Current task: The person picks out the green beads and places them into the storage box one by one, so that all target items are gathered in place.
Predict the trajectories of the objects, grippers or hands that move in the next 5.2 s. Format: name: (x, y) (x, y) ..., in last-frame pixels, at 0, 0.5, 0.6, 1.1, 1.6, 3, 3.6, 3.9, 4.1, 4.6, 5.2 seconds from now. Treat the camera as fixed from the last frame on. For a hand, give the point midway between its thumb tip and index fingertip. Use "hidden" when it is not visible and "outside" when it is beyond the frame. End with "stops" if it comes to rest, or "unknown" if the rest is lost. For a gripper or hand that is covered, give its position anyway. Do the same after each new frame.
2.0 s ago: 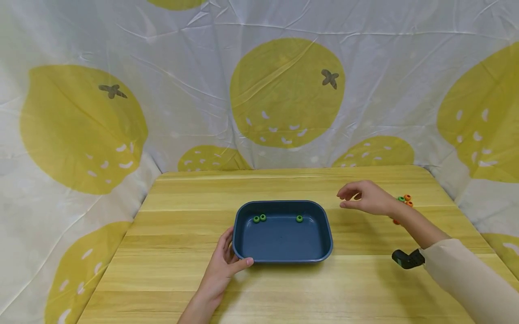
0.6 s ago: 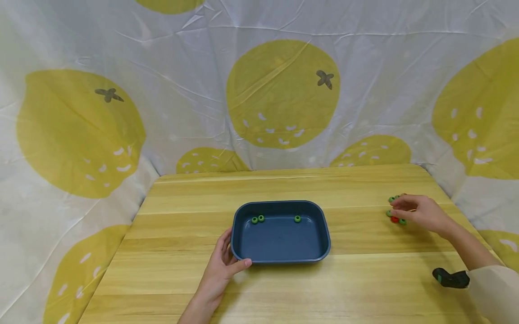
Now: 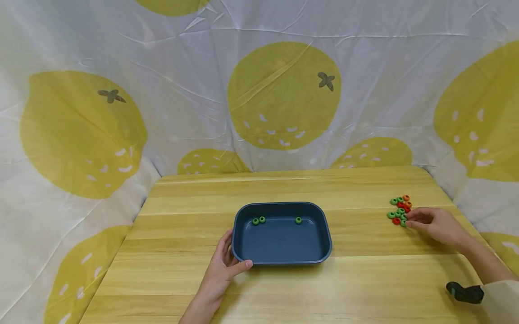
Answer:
green bead: (403, 222) (404, 222) (404, 222) (403, 220) (395, 212) (353, 200) (335, 195) (325, 194) (318, 193) (300, 192) (274, 199)
right hand: (401, 222) (399, 224) (398, 224) (399, 223) (391, 214) (348, 202) (331, 198) (321, 197) (314, 196) (296, 197) (270, 201)

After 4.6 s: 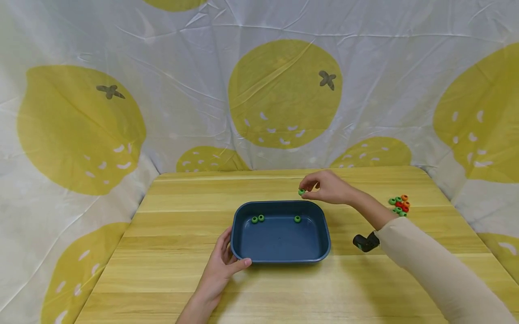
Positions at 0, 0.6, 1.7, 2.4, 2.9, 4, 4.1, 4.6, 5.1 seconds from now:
green bead: (301, 192) (275, 198) (307, 256) stops
right hand: (296, 196) (270, 200) (247, 208) (275, 202) (296, 199) (349, 196) (354, 197) (375, 201) (396, 211)

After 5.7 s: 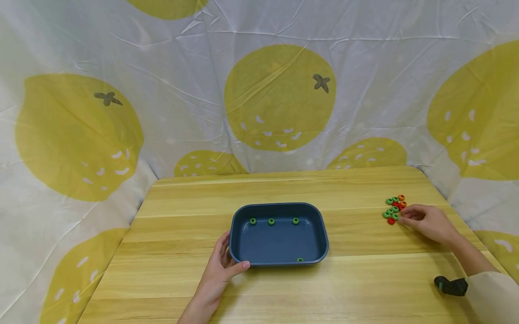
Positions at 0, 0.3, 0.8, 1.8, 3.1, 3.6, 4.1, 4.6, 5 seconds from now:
green bead: (395, 217) (395, 216) (397, 214) (374, 203) (337, 191) (316, 193) (296, 196) (275, 198) (262, 202)
right hand: (395, 218) (392, 219) (393, 216) (370, 205) (333, 195) (312, 197) (291, 201) (271, 202) (258, 206)

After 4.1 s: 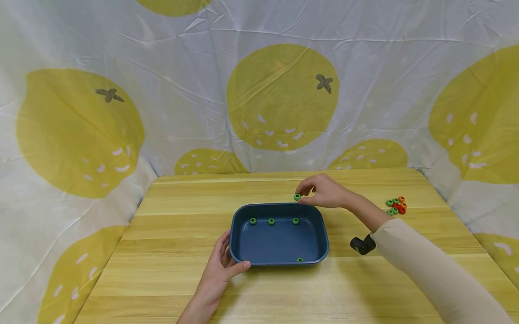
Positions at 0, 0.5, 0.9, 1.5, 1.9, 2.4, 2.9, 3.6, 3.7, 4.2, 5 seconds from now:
green bead: (297, 196) (276, 198) (263, 202) (267, 219) stops
right hand: (292, 201) (272, 202) (259, 206) (256, 205) (269, 203) (287, 200) (305, 200) (336, 196) (340, 196) (364, 198) (383, 212)

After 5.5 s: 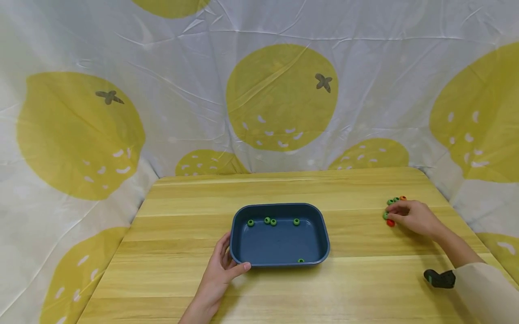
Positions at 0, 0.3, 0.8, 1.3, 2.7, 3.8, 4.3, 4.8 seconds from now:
green bead: (385, 215) (384, 214) (382, 210) (369, 202) (333, 194) (299, 193) (277, 200) (309, 258)
right hand: (381, 216) (379, 216) (378, 214) (365, 205) (329, 198) (294, 199) (273, 204) (269, 203)

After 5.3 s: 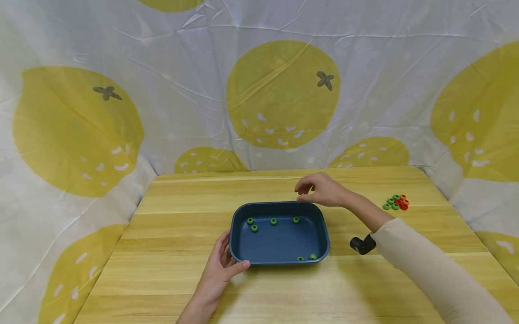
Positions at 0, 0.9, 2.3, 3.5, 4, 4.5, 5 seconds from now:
green bead: (395, 207) hidden hidden (395, 208) (395, 208) (390, 203) (375, 195)
right hand: (291, 198) (332, 199) (384, 202) (393, 209) (392, 210) (387, 203) (370, 198)

